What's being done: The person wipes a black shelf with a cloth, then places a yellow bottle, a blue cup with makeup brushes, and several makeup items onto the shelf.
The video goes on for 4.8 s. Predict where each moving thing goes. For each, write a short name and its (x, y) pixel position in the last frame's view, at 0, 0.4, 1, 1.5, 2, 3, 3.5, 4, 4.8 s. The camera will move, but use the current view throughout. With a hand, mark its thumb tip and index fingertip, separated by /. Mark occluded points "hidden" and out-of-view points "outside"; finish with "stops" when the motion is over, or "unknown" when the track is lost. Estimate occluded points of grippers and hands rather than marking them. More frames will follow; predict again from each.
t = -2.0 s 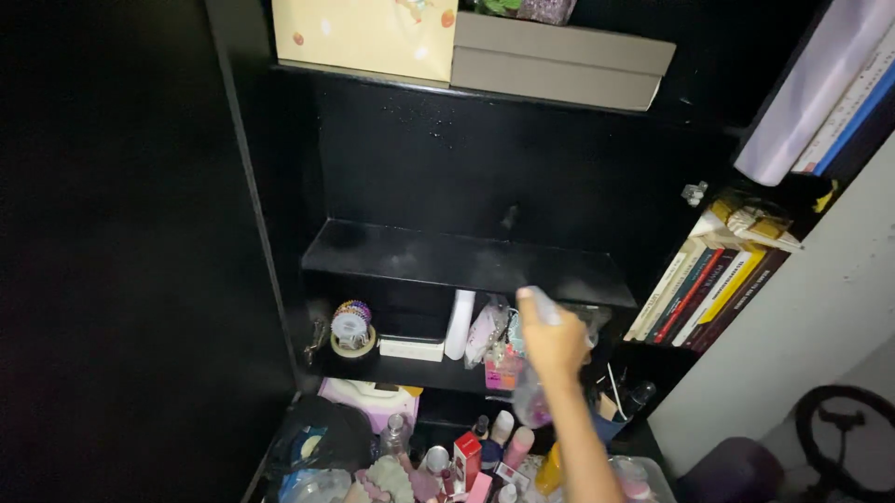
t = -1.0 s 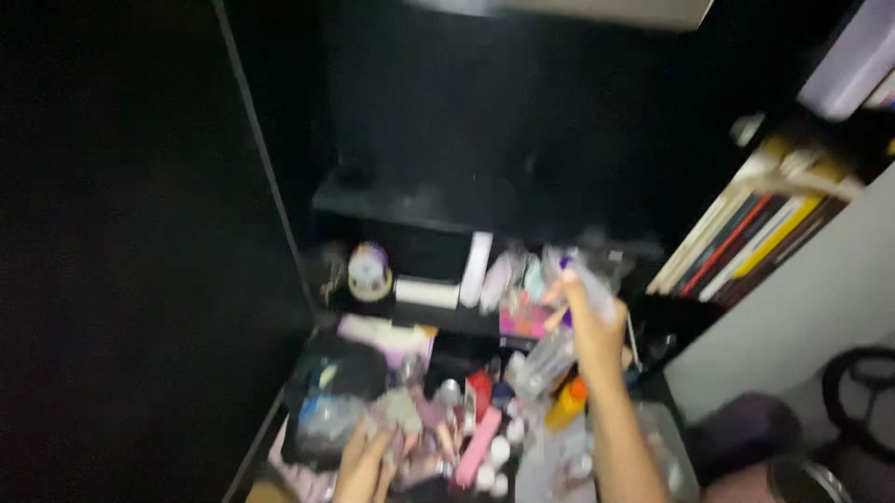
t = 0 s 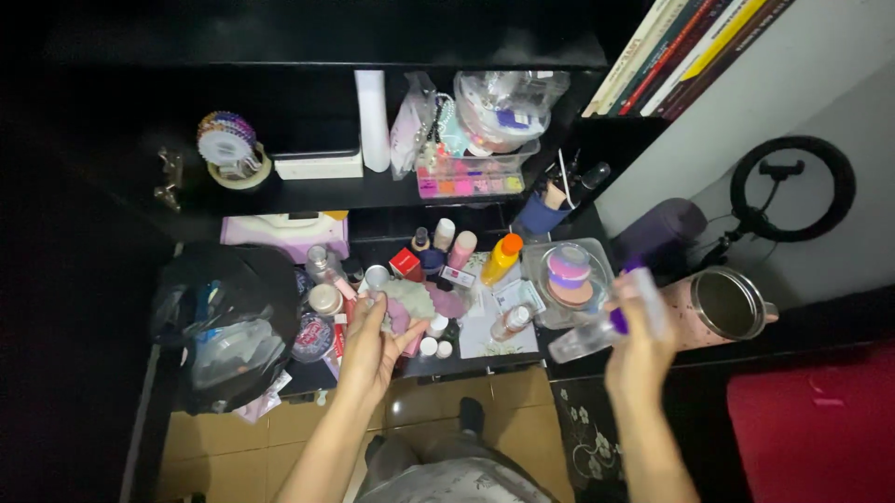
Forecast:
clear spray bottle with purple nozzle: (598, 331) (560, 337) stops
pink and grey cleaning cloth: (410, 303) (442, 297) (440, 298) (398, 347) (328, 474) outside outside outside outside
left hand: (382, 292)/(389, 293) (411, 284)/(418, 286) (417, 310)/(420, 286) (365, 340)/(379, 332) (290, 494)/(291, 482) outside outside outside outside
right hand: (624, 288)/(633, 275) (560, 320)/(583, 318) (565, 362)/(608, 318) (433, 346)/(424, 314) (352, 438)/(353, 439) outside outside outside outside

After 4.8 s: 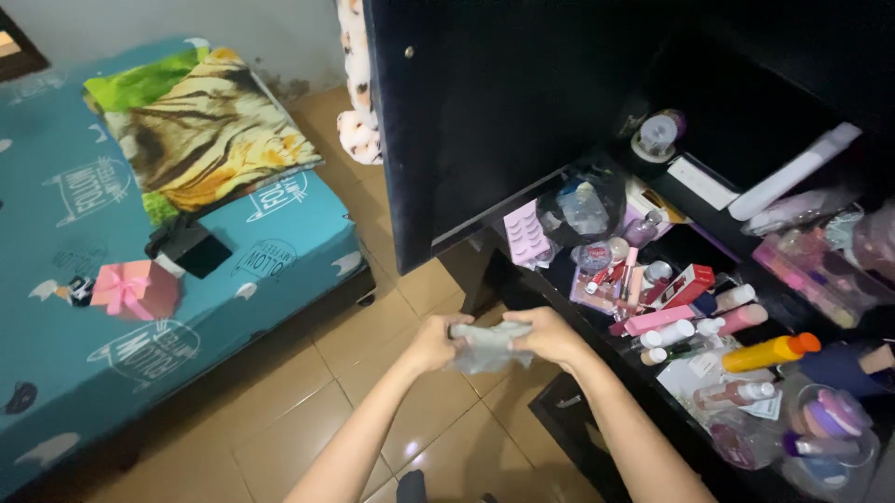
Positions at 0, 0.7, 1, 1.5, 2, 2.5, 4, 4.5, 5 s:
pink and grey cleaning cloth: (491, 345) (542, 299) (612, 279) outside outside outside (890, 92) outside (837, 83)
left hand: (470, 341)/(473, 319) (525, 263)/(526, 264) (622, 232)/(613, 241) (744, 219)/(748, 220) (745, 182)/(752, 189) (728, 176)/(734, 184) (692, 173)/(699, 179) (684, 177)/(689, 183) (751, 107)/(760, 110)
right hand: (508, 345)/(499, 320) (575, 297)/(553, 278) (644, 281)/(618, 265) outside outside outside (893, 80)/(888, 64) outside (817, 108)/(843, 68)

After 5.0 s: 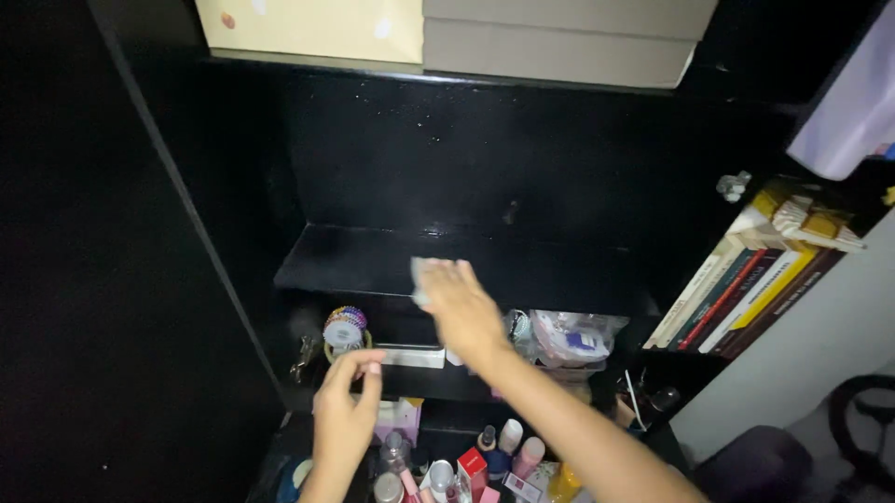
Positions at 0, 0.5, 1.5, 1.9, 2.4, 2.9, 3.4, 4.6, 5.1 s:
pink and grey cleaning cloth: (427, 279) (614, 307) hidden hidden hidden (682, 302) (662, 233) (740, 148) (679, 172)
left hand: (372, 367)/(384, 360) (431, 346)/(438, 320) (463, 341)/(472, 286) (460, 339)/(474, 287) (457, 339)/(475, 287) (451, 340)/(469, 289) (457, 335)/(475, 287) stops
right hand: (431, 305)/(422, 267) (632, 322)/(615, 279) (617, 260)/(618, 257) (622, 254)/(620, 256) (641, 289)/(628, 290) (695, 301)/(695, 269) (660, 269)/(662, 255) (676, 179)/(703, 142) (649, 204)/(665, 162)

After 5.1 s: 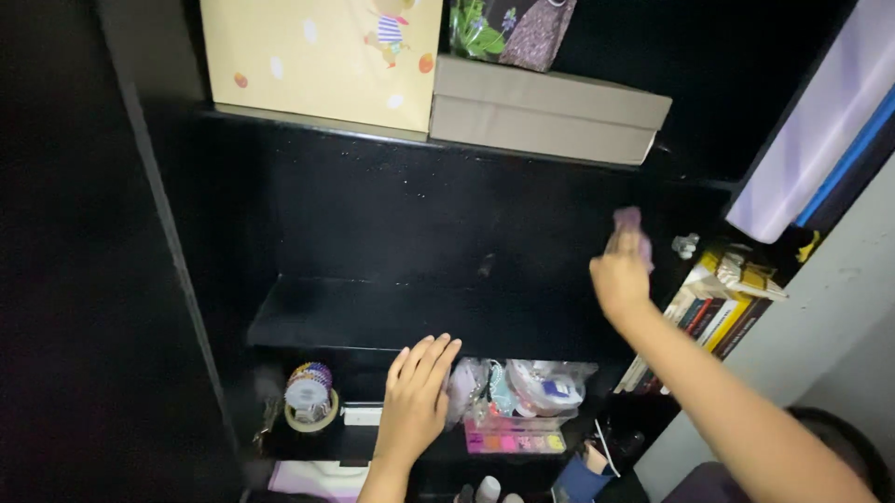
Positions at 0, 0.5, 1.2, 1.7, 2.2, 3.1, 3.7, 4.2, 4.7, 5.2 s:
pink and grey cleaning cloth: (631, 233) (622, 278) (624, 325) (634, 195) (503, 183) (499, 167) (421, 149) (538, 166) (399, 146) (293, 155)
left hand: (435, 391)/(457, 344) (433, 392)/(458, 345) (441, 396)/(460, 347) (464, 379)/(461, 333) (418, 229)/(401, 133) (429, 341)/(415, 271) (432, 389)/(420, 326) (430, 398)/(419, 331) (434, 408)/(427, 335) (434, 401)/(427, 335)
right hand: (607, 261)/(618, 225) (625, 310)/(626, 311) (617, 359)/(607, 339) (627, 212)/(617, 182) (491, 204)/(476, 173) (494, 195)/(485, 175) (404, 189)/(390, 180) (518, 192)/(518, 169) (368, 167)/(339, 119) (290, 185)/(262, 159)

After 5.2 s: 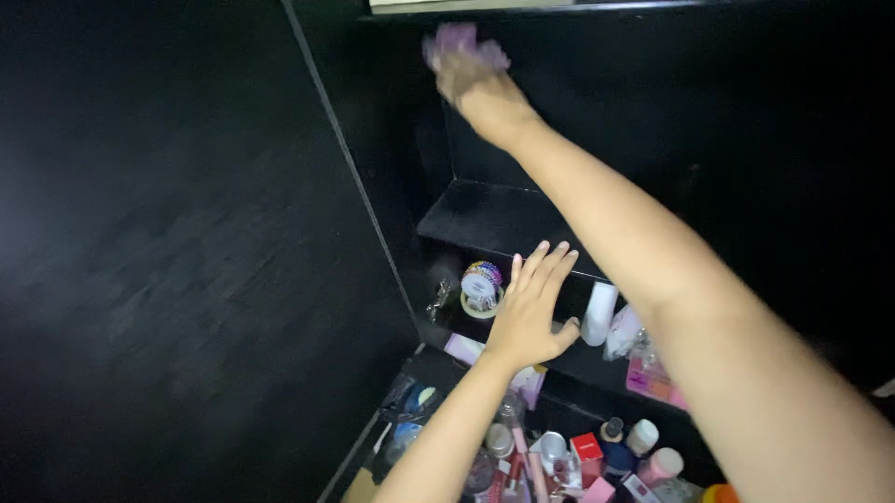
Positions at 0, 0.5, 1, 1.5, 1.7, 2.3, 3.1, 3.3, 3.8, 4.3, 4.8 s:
pink and grey cleaning cloth: (464, 50) (439, 42) (491, 128) (542, 141) (547, 44) (637, 43) (703, 178) (733, 115) (681, 176) (706, 136) (682, 180)
left hand: (569, 323)/(572, 253) (573, 315)/(575, 245) (567, 320)/(572, 252) (566, 317)/(570, 252) (569, 315)/(572, 252) (570, 311)/(572, 250) (568, 305)/(574, 248) stops
right hand: (462, 84)/(435, 58) (458, 47)/(448, 35) (495, 141)/(476, 133) (529, 157)/(515, 159) (555, 50)/(543, 42) (638, 81)/(622, 67) (711, 184)/(699, 187) (740, 140)/(725, 130) (706, 175)/(695, 177) (713, 154)/(695, 147) (699, 189)/(685, 183)

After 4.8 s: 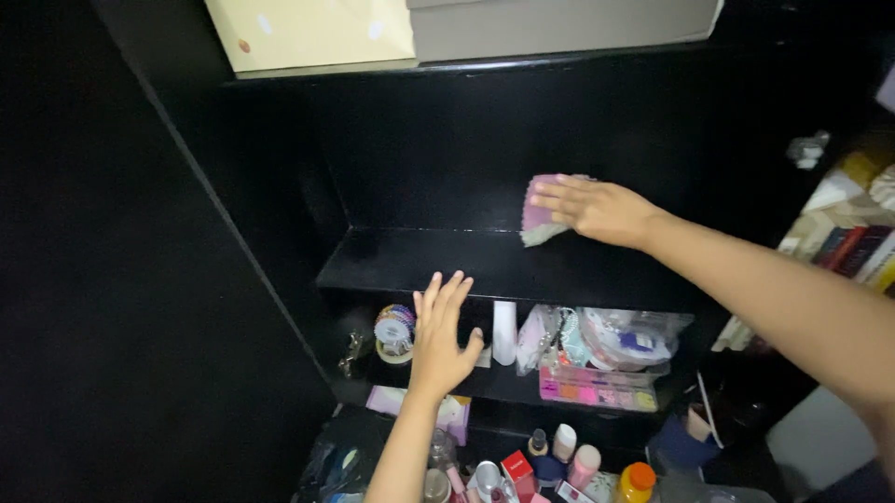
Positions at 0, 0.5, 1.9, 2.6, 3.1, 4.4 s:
pink and grey cleaning cloth: (545, 210) (585, 167) (662, 177) (498, 235) (636, 248) (331, 263)
right hand: (559, 215)/(548, 212) (609, 182)/(595, 161) (673, 178)/(673, 173) (532, 243)/(525, 250) (592, 248)/(594, 254) (333, 272)/(329, 271)

